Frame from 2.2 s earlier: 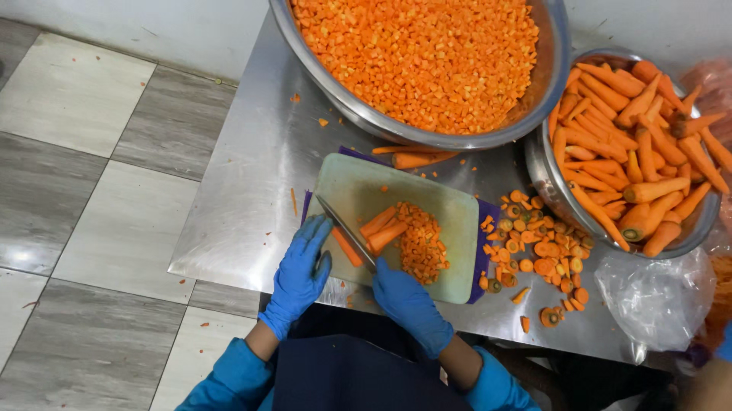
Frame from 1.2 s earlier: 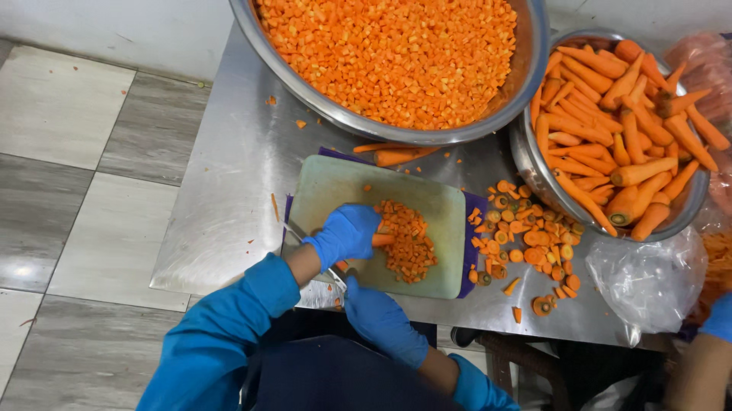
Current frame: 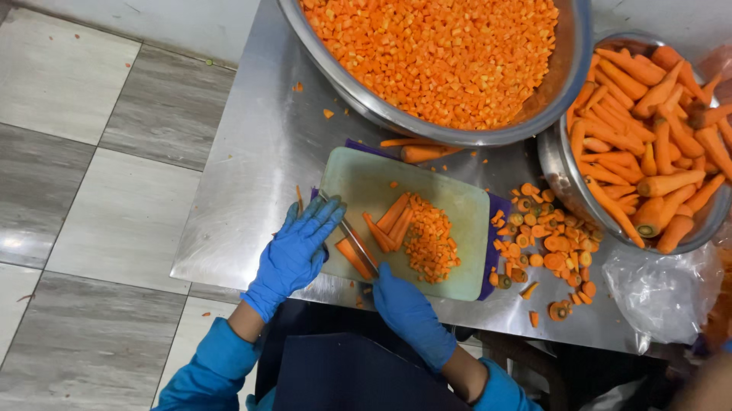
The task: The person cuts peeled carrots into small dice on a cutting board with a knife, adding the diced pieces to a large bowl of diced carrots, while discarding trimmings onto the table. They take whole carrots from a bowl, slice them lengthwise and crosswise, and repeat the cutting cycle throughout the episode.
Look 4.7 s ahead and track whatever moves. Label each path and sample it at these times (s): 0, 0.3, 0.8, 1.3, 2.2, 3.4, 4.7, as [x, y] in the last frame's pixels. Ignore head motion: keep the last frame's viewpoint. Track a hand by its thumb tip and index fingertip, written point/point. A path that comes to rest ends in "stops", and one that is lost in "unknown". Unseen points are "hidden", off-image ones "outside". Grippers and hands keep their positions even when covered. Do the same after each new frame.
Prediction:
kitchen knife: [351, 236] [345, 243] [328, 246] [364, 219] [332, 227] [352, 238] [464, 261]
bunch of carrot strips: [392, 223] [392, 223] [396, 226] [390, 223] [402, 225] [386, 228] [378, 228]
left hand: [318, 250]/[340, 209] [320, 254]/[337, 216] [398, 217]/[398, 202] [344, 251]/[367, 229] [387, 236]/[387, 213] [328, 240]/[344, 204] [380, 233]/[396, 217]
right hand: [376, 289]/[382, 267] [373, 291]/[379, 279] [359, 299]/[366, 279] [383, 264]/[390, 254] [369, 287]/[375, 271] [372, 293]/[379, 269] [448, 301]/[447, 291]

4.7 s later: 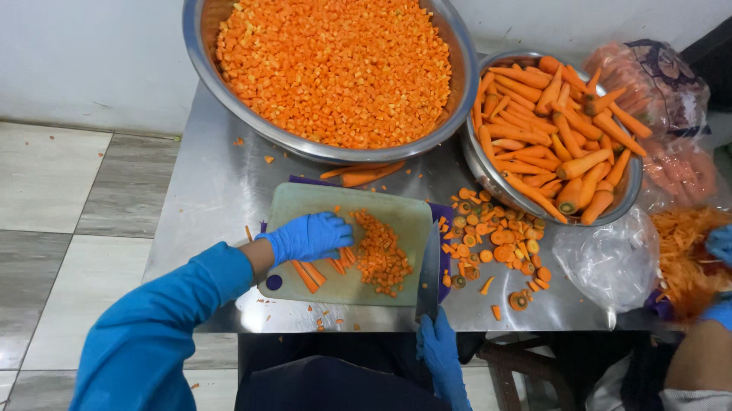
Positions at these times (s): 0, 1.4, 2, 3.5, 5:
kitchen knife: [429, 274] [337, 250] [341, 250] [328, 253] [314, 251]
bunch of carrot strips: [337, 256] [318, 268] [318, 263] [321, 267] [316, 272]
left hand: [340, 260]/[352, 242] [326, 282]/[314, 259] [321, 278]/[315, 256] [322, 285]/[315, 272] [318, 290]/[309, 276]
right hand: [421, 315]/[420, 307] [358, 291]/[363, 276] [359, 292]/[364, 280] [346, 289]/[354, 275] [337, 300]/[346, 285]

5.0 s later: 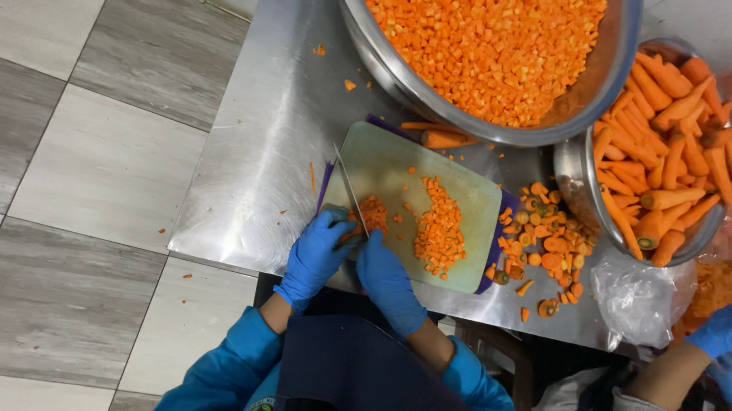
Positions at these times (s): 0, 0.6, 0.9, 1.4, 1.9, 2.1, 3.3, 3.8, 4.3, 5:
kitchen knife: [352, 193] [348, 195] [358, 203] [356, 197] [346, 194] [354, 199] [344, 196] [348, 194] [386, 197] [364, 230]
bunch of carrot strips: [355, 219] [352, 223] [350, 226] [351, 226] [345, 225] [348, 222] [380, 206] [375, 208] [410, 203] hidden
left hand: [357, 242]/[352, 225] [348, 243]/[347, 225] [349, 249]/[340, 223] [348, 251]/[339, 222] [341, 249]/[340, 232] [344, 244]/[338, 224] [330, 227]/[315, 193] [305, 228]/[286, 200] [337, 202]/[341, 181] [457, 122]/[461, 102]
right hand: [365, 250]/[376, 237] [360, 253]/[373, 236] [369, 258]/[380, 248] [364, 254]/[376, 239] [357, 251]/[372, 230] [365, 253]/[378, 233] [355, 250]/[365, 240] [348, 253]/[357, 246] [378, 243]/[385, 245] [378, 262]/[382, 259]

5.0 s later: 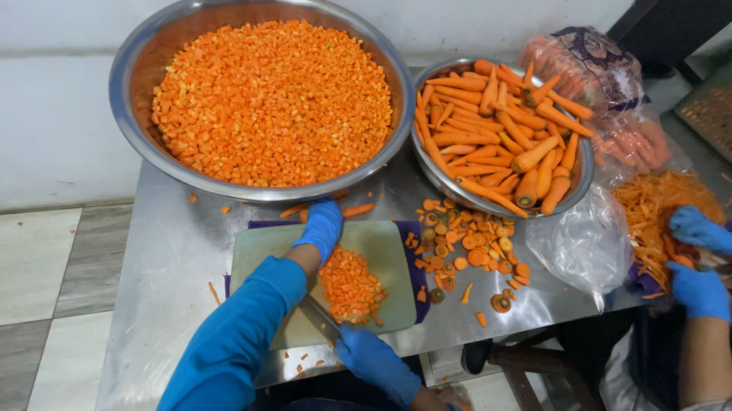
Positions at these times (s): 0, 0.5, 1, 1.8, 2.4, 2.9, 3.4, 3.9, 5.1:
kitchen knife: [317, 316] [328, 292] [270, 269] [342, 263] [296, 280] [283, 286] [435, 231] [304, 281] [277, 303]
tapered peeled carrot: [341, 212] [320, 256] [259, 327] [265, 329] [271, 336] [271, 337] [273, 306] [282, 307] [272, 340]
left hand: [332, 192]/[328, 177] [305, 281]/[302, 253] [254, 348]/[247, 324] [276, 337]/[271, 322] [264, 356]/[258, 337] [264, 359]/[259, 345] [258, 323]/[273, 307] [282, 319]/[272, 301] [280, 348]/[268, 334]
right hand: [341, 340]/[347, 335] [345, 327]/[350, 318] [298, 309]/[296, 284] [370, 310]/[373, 285] [330, 329]/[333, 303] [324, 324]/[327, 304] [435, 281]/[456, 249] [338, 323]/[342, 302] [318, 350]/[310, 311]

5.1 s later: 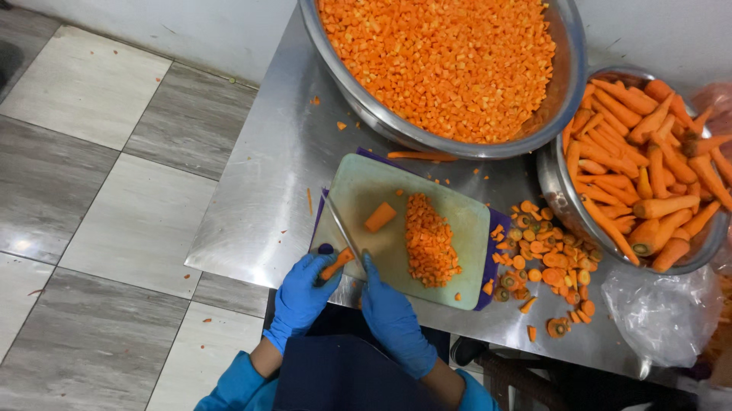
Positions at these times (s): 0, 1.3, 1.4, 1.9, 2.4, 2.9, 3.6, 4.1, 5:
kitchen knife: [344, 233] [547, 258] [537, 248] [355, 225] [356, 231] [363, 237] [355, 223] [359, 230] [406, 238]
tapered peeled carrot: [335, 265] [349, 250] [348, 246] [353, 244] [354, 251] [360, 256] [358, 249] [364, 246] [370, 256]
left hand: [338, 275]/[333, 258] [337, 257]/[343, 242] [336, 256]/[344, 237] [353, 235]/[350, 218] [353, 244]/[346, 227] [357, 250]/[349, 233] [361, 242]/[349, 224] [350, 234]/[354, 203] [358, 245]/[368, 233]
right hand: [365, 290]/[371, 253] [517, 299]/[546, 281] [509, 290]/[525, 280] [369, 276]/[374, 255] [366, 286]/[374, 269] [378, 293]/[386, 272] [367, 268]/[375, 264] [369, 282]/[377, 277] [409, 285]/[417, 271]

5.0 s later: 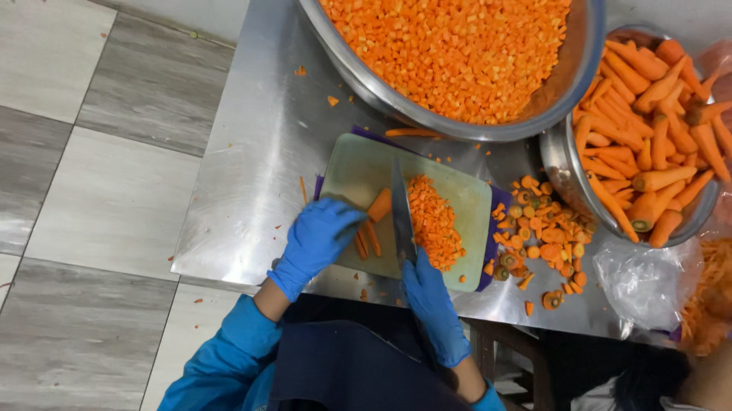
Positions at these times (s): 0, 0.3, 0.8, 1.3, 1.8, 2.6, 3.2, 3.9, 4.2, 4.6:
kitchen knife: [401, 215] [408, 222] [334, 219] [360, 228] [366, 224] [395, 227] [360, 208] [350, 198] [345, 201] [356, 199]
tapered peeled carrot: [366, 239] [363, 241] [352, 247] [368, 233] [368, 233] [371, 238] [349, 240] stops
left hand: [353, 228]/[362, 215] [372, 222]/[374, 216] [329, 251]/[341, 238] [343, 226]/[354, 195] [343, 227]/[357, 195] [360, 240]/[378, 222] [345, 249]/[339, 226] [345, 254]/[338, 246] [347, 254]/[341, 246] [357, 251]/[350, 244]
right hand: [405, 264]/[413, 248] [410, 271]/[415, 254] [361, 273]/[368, 257] [381, 270]/[386, 257] [384, 260]/[388, 246] [403, 276]/[407, 257] [378, 257]/[384, 244] [369, 247]/[377, 234] [367, 251]/[374, 241] [373, 244]/[381, 230]

